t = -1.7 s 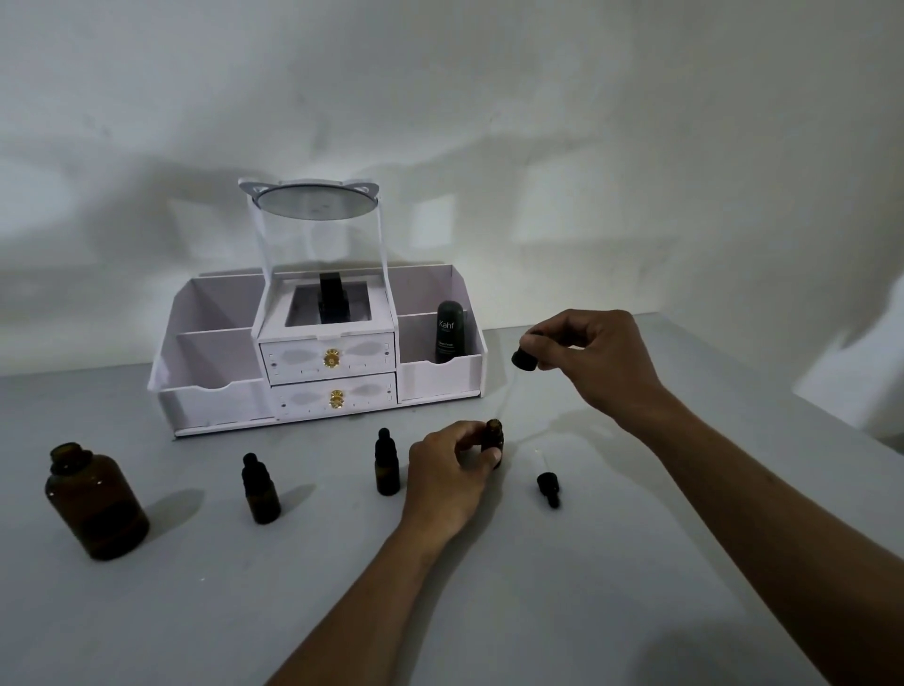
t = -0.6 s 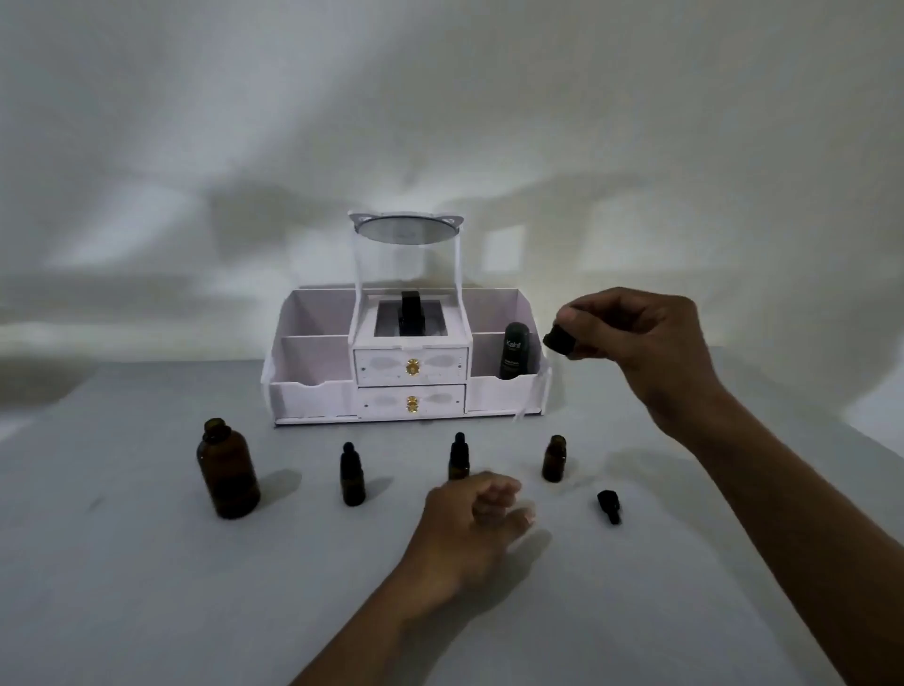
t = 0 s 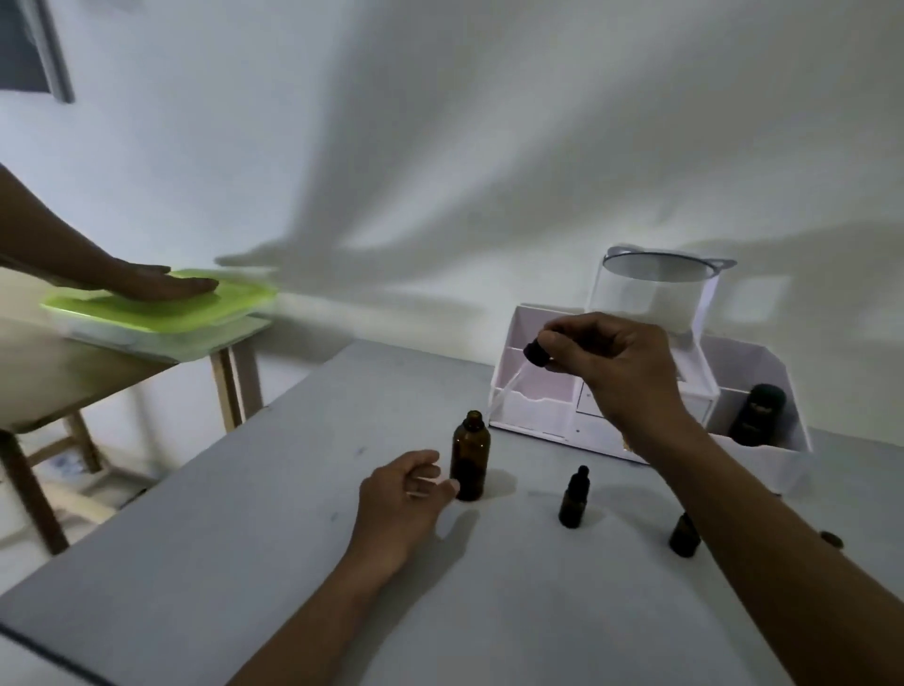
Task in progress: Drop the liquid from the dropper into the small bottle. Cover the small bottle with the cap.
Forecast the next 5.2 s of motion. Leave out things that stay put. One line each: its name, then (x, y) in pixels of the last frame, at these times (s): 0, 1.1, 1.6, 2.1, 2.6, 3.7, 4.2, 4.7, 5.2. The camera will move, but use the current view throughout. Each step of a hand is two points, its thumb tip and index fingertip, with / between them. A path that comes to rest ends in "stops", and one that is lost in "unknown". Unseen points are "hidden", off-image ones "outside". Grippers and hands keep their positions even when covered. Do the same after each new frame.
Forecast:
large black dropper cap with glass pipette: (537, 354) (473, 411) stops
small black dropper cap: (896, 640) (896, 640) (896, 640) (896, 640) (896, 640) (874, 514) (830, 531) stops
left hand: (457, 485)/(440, 453) (480, 464)/(460, 434) (484, 470)/(457, 429) (588, 579)/(580, 565) (851, 588)/(812, 530) (831, 568)/(816, 528) (831, 566)/(828, 532) stops
right hand: (545, 338)/(544, 332) (468, 394)/(471, 385) (472, 414)/(478, 387) (778, 561)/(773, 537) outside/(877, 608) (872, 518)/(871, 507) (818, 537)/(832, 516) (826, 541)/(824, 517) (819, 544)/(819, 515)

